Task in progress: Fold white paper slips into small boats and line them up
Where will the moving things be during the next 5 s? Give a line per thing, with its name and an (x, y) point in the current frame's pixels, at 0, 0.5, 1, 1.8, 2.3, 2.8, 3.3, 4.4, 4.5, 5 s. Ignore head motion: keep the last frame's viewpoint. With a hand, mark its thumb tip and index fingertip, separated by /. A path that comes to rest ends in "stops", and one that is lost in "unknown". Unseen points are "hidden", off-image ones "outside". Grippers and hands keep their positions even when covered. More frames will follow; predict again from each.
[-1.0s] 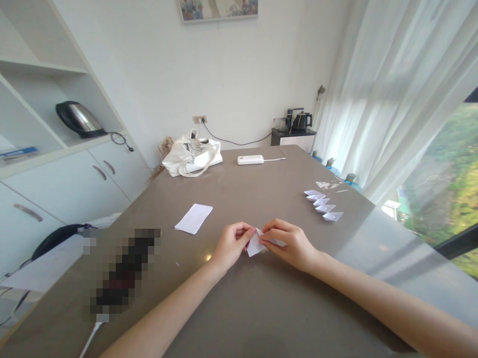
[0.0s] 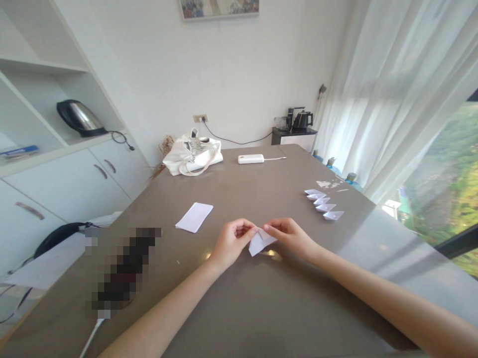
folded white paper slip: (260, 241) (260, 244) (261, 249) (261, 251) (259, 245) (258, 245) (262, 242) (258, 247) stops
left hand: (259, 229)/(257, 233) (261, 231)/(259, 235) (261, 234)/(258, 238) (261, 237)/(258, 241) (258, 231)/(254, 236) (261, 236)/(255, 243) (259, 229)/(256, 238) (255, 247)/(259, 242) (257, 251)/(259, 244) (256, 246)/(256, 254)
right hand: (262, 227)/(261, 238) (261, 234)/(260, 245) (260, 236)/(263, 248) (259, 239)/(262, 248) (264, 233)/(268, 244) (262, 233)/(263, 242) (260, 241)/(266, 245) (267, 250)/(262, 247) (266, 251)/(262, 248) (267, 247)/(268, 253)

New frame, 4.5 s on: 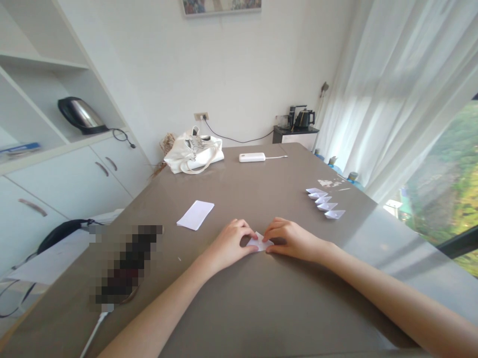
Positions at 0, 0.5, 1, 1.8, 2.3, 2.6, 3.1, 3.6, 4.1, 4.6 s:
folded white paper slip: (259, 244) (260, 244) (260, 245) (260, 244) (259, 239) (262, 233) (260, 232) (260, 242) (260, 237) (259, 237)
left hand: (258, 249)/(260, 241) (258, 244)/(257, 251) (256, 239)/(256, 246) (257, 241)/(255, 239) (260, 238)/(257, 235) (261, 236)/(255, 241) (253, 232)/(253, 237) (255, 246)/(253, 248) (255, 238)/(255, 239) (253, 239)/(253, 239)
right hand: (268, 249)/(263, 246) (268, 244)/(270, 250) (265, 240)/(266, 247) (266, 241)/(269, 238) (264, 239)/(268, 242) (267, 236)/(267, 236) (270, 232)/(264, 233) (271, 244)/(272, 251) (271, 235)/(267, 236) (270, 237)/(265, 237)

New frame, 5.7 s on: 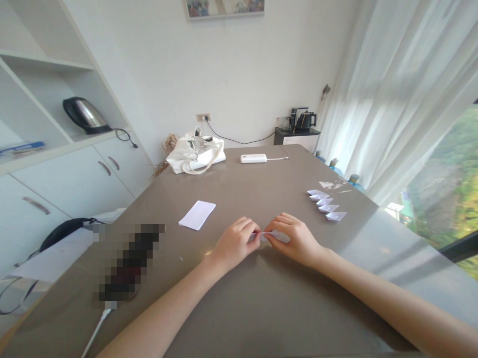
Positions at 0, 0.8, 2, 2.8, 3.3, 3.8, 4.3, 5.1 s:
left hand: (259, 234)/(259, 237) (253, 225)/(253, 231) (270, 238)/(268, 239) (269, 235)/(266, 234) (269, 236)/(267, 234) (268, 237)/(266, 227) (267, 234)/(267, 228) (261, 226)/(262, 230)
right hand: (268, 235)/(267, 236) (278, 214)/(277, 219) (266, 231)/(265, 227) (266, 232)/(268, 227) (268, 235)/(268, 228) (270, 227)/(272, 219) (268, 234)/(267, 234) (267, 238)/(261, 233)

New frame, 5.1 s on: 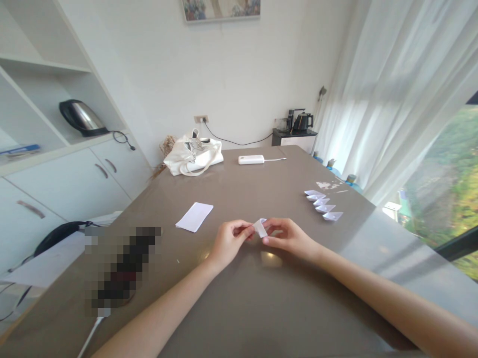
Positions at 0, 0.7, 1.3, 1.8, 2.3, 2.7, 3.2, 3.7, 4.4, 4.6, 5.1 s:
folded white paper slip: (260, 229) (260, 230) (263, 235) (262, 234) (264, 236) (263, 237) (263, 237) (262, 236) (265, 240) (269, 242) (264, 234)
left hand: (257, 227)/(258, 231) (264, 236)/(262, 232) (259, 236)/(264, 236) (259, 239)/(260, 235) (259, 240)/(259, 243) (260, 233)/(262, 238) (264, 230)/(263, 235) (262, 227)/(262, 238) (265, 250)/(266, 253) (269, 245)/(270, 238) (264, 233)/(262, 236)
right hand: (262, 239)/(257, 234) (263, 232)/(261, 239) (260, 236)/(264, 245) (261, 234)/(263, 237) (262, 238)/(268, 240) (264, 233)/(264, 237) (264, 229)/(265, 226) (264, 231)/(263, 230) (262, 233)/(260, 232) (264, 230)/(263, 231) (266, 228)/(267, 232)

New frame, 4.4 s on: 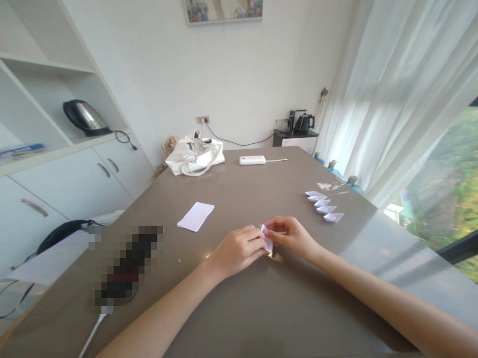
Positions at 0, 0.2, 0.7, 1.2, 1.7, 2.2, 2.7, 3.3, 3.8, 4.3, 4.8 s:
folded white paper slip: (267, 240) (270, 242) (266, 234) (265, 239) (264, 238) (260, 242) (257, 235) (262, 240) stops
left hand: (267, 250)/(267, 253) (270, 245)/(271, 238) (265, 233)/(264, 236) (265, 231)/(264, 231) (265, 230)/(262, 237) (263, 234)/(261, 241) (261, 236)/(261, 239) (258, 239)/(258, 243) (265, 234)/(261, 235) (269, 239)/(264, 237) (267, 235)/(261, 238)
right hand: (264, 233)/(261, 232) (266, 230)/(265, 231) (268, 228)/(269, 232) (266, 234)/(272, 231) (266, 234)/(265, 235) (268, 238)/(267, 242) (267, 237)/(266, 238) (265, 242)/(267, 247) (264, 232)/(262, 232) (264, 232)/(268, 238) (264, 231)/(265, 230)

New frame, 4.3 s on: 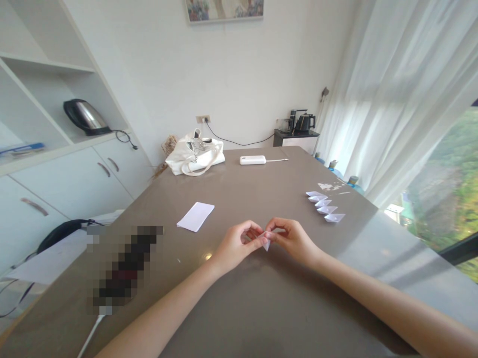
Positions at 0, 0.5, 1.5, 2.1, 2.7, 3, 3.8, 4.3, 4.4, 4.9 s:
folded white paper slip: (267, 241) (265, 239) (262, 237) (260, 239) (258, 239) (260, 238) (261, 235) (262, 237) (260, 236) (265, 229)
left hand: (269, 239)/(265, 237) (267, 235)/(261, 238) (264, 230)/(262, 231) (262, 231)/(261, 231) (260, 229)/(257, 235) (261, 228)/(258, 234) (260, 227)/(258, 231) (261, 228)/(260, 233) stops
right hand: (264, 233)/(268, 238) (265, 232)/(265, 231) (264, 234)/(266, 229) (262, 235)/(266, 243) (260, 240)/(264, 251) (259, 239)/(266, 250) (260, 237)/(266, 256) (263, 231)/(264, 249) (263, 232)/(261, 240) (268, 233)/(260, 227)

